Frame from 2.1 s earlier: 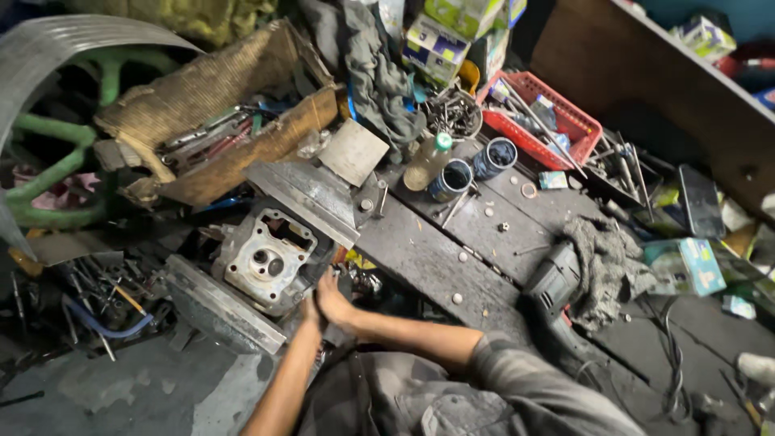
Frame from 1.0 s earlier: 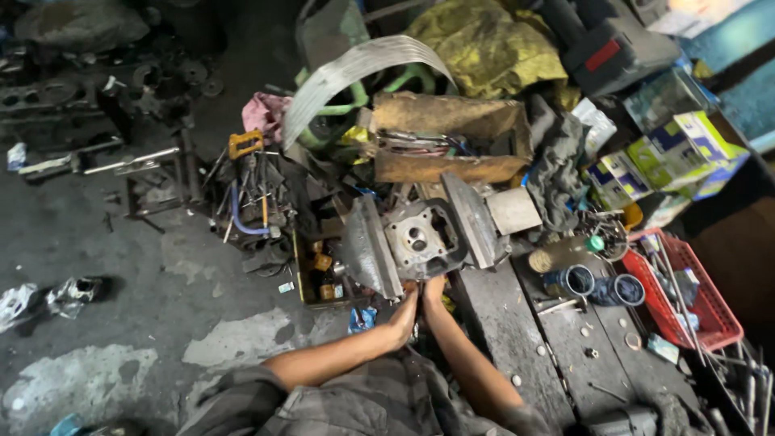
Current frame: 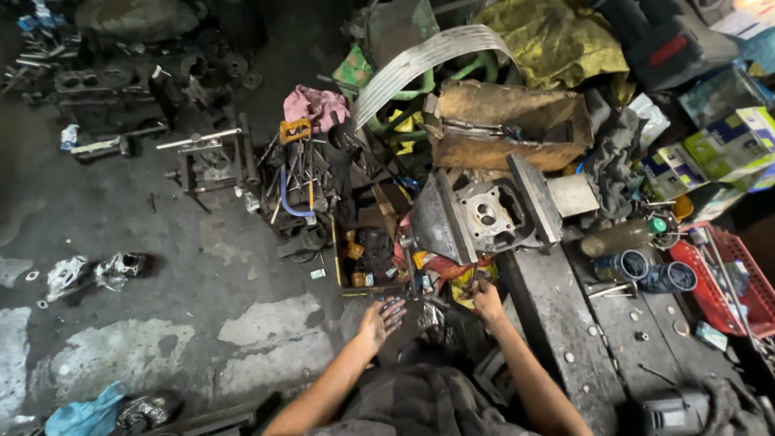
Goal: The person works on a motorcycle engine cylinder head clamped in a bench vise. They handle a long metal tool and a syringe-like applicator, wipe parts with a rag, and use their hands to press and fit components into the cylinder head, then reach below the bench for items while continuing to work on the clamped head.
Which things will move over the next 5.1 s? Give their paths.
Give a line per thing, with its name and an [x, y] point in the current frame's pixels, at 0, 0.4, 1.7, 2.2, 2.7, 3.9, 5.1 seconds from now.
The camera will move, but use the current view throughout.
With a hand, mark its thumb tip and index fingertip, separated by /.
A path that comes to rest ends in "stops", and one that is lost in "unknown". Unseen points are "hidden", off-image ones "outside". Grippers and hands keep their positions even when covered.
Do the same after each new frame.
grey corded electric drill: [672, 413] [672, 413] hidden hidden hidden [477, 342] [465, 322]
left hand: [381, 296]/[399, 291] [378, 303]/[389, 299] [502, 338]/[513, 346] [519, 310]/[529, 318] [525, 347]/[584, 333] [491, 317]/[472, 306] [482, 294]/[464, 280]
right hand: [471, 273]/[463, 277] [448, 355]/[447, 355] unknown

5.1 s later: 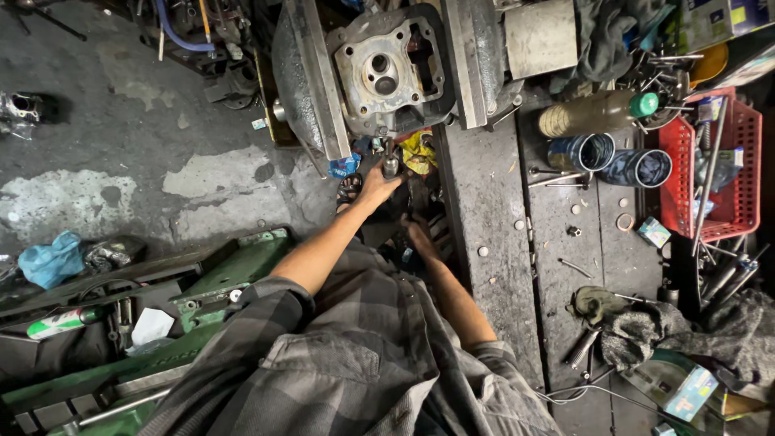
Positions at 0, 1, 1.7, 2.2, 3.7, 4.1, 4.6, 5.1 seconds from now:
grey corded electric drill: [397, 196] [399, 191] [394, 191] [397, 194] [395, 189] [393, 192] [387, 204] [378, 206]
left hand: [416, 169]/[400, 149] [421, 151]/[405, 153] [409, 146]/[403, 152] [418, 139]/[410, 139] [415, 118]/[406, 114] [407, 202]/[400, 177] [400, 203]/[392, 183] [396, 197]/[369, 165]
right hand: [394, 205]/[394, 208] [385, 202]/[405, 199] [390, 209]/[391, 223] [394, 204]/[395, 204] [396, 203]/[392, 203] [395, 205]/[393, 209] [378, 237]/[392, 225] [451, 338]/[459, 322]

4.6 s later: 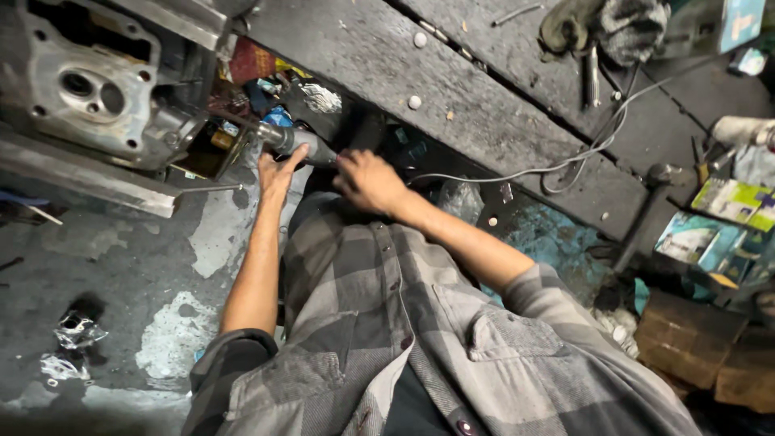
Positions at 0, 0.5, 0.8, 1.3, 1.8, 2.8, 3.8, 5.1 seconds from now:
grey corded electric drill: [309, 148] [309, 153] [306, 154] [299, 155] [302, 154] [315, 149] [313, 127] [314, 119]
left hand: [316, 135]/[296, 123] [308, 133]/[266, 128] [302, 131]/[268, 117] [291, 132]/[272, 119] [301, 135]/[263, 117] [309, 133]/[297, 125] [218, 50]/[232, 79] [215, 56]/[227, 62]
right hand: [331, 181]/[332, 158] [470, 187]/[465, 169] [493, 215]/[474, 201] [542, 243]/[532, 227] [461, 214]/[464, 202] [322, 160]/[340, 173] [325, 153]/[326, 156] [334, 145]/[336, 141]

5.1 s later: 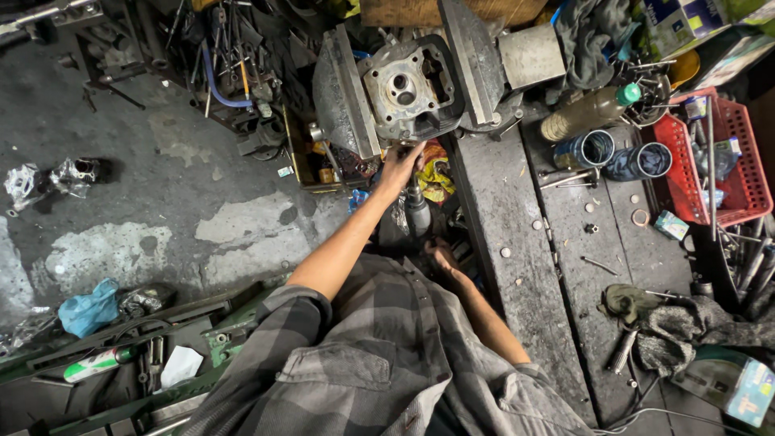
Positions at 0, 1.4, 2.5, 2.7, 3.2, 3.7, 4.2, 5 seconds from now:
left hand: [431, 132]/[429, 140] [420, 136]/[428, 133] [437, 178]/[435, 158] [431, 150]/[435, 140] [420, 133]/[429, 134] [422, 129]/[429, 145] stops
right hand: [413, 237]/[415, 238] [415, 231]/[417, 232] [411, 218]/[410, 235] [410, 229]/[408, 235] [417, 234]/[415, 234] [418, 235]/[418, 232] [415, 235]/[418, 227] [414, 231]/[426, 222]

